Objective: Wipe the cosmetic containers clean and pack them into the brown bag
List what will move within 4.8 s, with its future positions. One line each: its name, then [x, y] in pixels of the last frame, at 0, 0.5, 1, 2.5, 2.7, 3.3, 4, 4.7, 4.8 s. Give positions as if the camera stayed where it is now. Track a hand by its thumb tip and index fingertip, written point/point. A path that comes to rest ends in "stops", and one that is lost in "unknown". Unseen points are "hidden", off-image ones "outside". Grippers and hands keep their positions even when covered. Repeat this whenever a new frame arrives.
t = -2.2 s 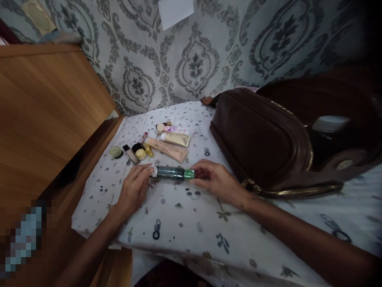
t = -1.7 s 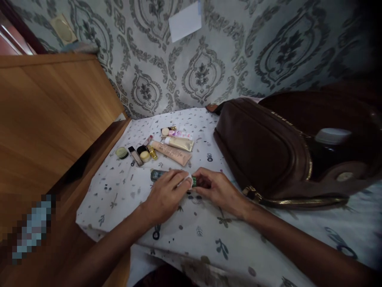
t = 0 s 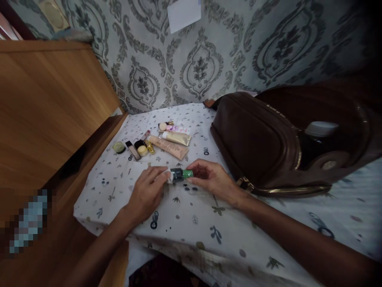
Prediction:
dark green bottle with green cap: [175, 174] [172, 176] [173, 175] [184, 181] [170, 186] [174, 173] [167, 169] [173, 173] [173, 173]
white wipe: [169, 176] [160, 177] [161, 177] [178, 185] [154, 191] [156, 172] [184, 179] [154, 177] [152, 179]
left hand: [160, 181]/[173, 175] [151, 180]/[163, 177] [153, 181]/[164, 176] [167, 190]/[181, 187] [144, 196]/[158, 191] [153, 177]/[157, 171] [179, 183]/[187, 177] [150, 179]/[159, 168] [146, 178]/[158, 168]
right hand: [185, 180]/[187, 172] [186, 182]/[184, 172] [185, 181]/[185, 172] [186, 189]/[182, 176] [186, 189]/[183, 180] [191, 180]/[188, 174] [190, 179]/[189, 177] [189, 182]/[187, 177] [189, 182]/[187, 178]

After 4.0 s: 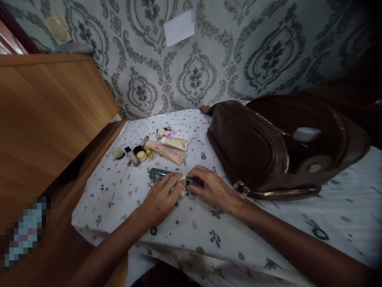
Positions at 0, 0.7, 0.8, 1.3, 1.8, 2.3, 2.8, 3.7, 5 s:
dark green bottle with green cap: [165, 174] [172, 178] [172, 178] [161, 177] [171, 182] [170, 184] [155, 187] [179, 190] [172, 171]
white wipe: [182, 184] [154, 183] [152, 184] [178, 182] [152, 183] [153, 183] [186, 188] [175, 184] [154, 191]
left hand: [178, 188]/[185, 182] [150, 185]/[158, 173] [145, 183]/[157, 173] [171, 190]/[183, 182] [146, 184]/[158, 175] [145, 189]/[157, 177] [176, 195]/[187, 183] [175, 187]/[175, 182] [155, 178]/[157, 192]
right hand: [188, 184]/[187, 182] [187, 187]/[185, 182] [187, 187]/[185, 183] [187, 190]/[186, 185] [185, 189]/[190, 187] [188, 192]/[188, 188] [186, 193]/[183, 189] [185, 191]/[181, 188] [164, 179]/[167, 170]

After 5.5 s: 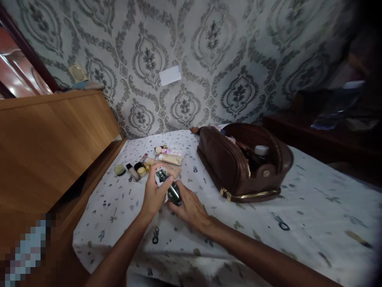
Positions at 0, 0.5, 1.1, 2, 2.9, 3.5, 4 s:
dark green bottle with green cap: [169, 186] [175, 199] [184, 177] [298, 118] [251, 136] [232, 143] [232, 143]
white wipe: [159, 177] [165, 183] [173, 191] [235, 153] [233, 157] [226, 162] [197, 173]
right hand: [170, 202]/[172, 194] [174, 186]/[165, 205] [194, 175]/[180, 173] [300, 113]/[302, 90] [234, 150]/[226, 142] [246, 136]/[237, 136] [332, 98]/[312, 113]

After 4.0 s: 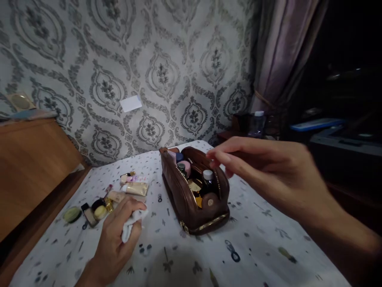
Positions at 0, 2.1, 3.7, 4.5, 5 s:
white wipe: [133, 222] hidden hidden hidden [117, 216]

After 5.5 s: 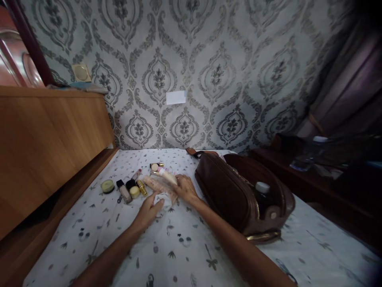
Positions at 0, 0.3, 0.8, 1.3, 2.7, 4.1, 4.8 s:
white wipe: [162, 202] [152, 193] [156, 200] hidden [150, 200] [150, 199] [152, 203]
pale gold tube with white cap: [169, 178] [175, 191] [171, 217] [164, 222] [170, 217] [172, 209] [171, 217]
left hand: [166, 198]/[165, 193] [156, 188]/[153, 183] [162, 195]/[163, 200] unknown
right hand: [173, 184]/[173, 179] [178, 188]/[172, 193] [171, 204]/[168, 217] [168, 215]/[159, 215] [169, 223]/[165, 208] [173, 212]/[168, 205] [172, 211]/[169, 220]

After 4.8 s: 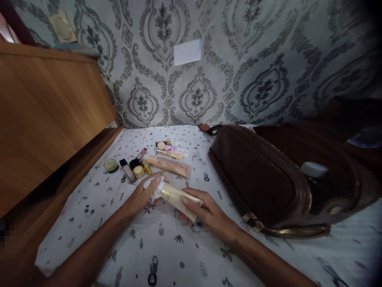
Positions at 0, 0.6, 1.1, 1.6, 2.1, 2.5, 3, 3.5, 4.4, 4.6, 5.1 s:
white wipe: [155, 186] [154, 181] [165, 187] [172, 199] [174, 201] [146, 202] [175, 210] [142, 208] [143, 211] [139, 212] [138, 213]
pale gold tube with white cap: [178, 200] [176, 196] [175, 208] [175, 208] [167, 208] [161, 209] [160, 209] stops
left hand: [161, 175]/[168, 183] [153, 170]/[161, 174] [174, 185]/[177, 177] [173, 193]/[182, 185] [176, 196]/[182, 197] [147, 199]/[152, 198] [168, 211]/[180, 205] [139, 207]/[147, 203] [133, 218]/[149, 212] [128, 219]/[145, 206] [135, 221]/[146, 205]
right hand: [179, 196]/[176, 204] [181, 192]/[172, 193] [169, 220]/[166, 203] [186, 189]/[178, 184] [173, 209]/[174, 186] [175, 209]/[173, 195] [176, 217]/[173, 206] [176, 217]/[172, 207] [176, 219]/[172, 208] [176, 219]/[170, 209] [174, 218]/[168, 208]

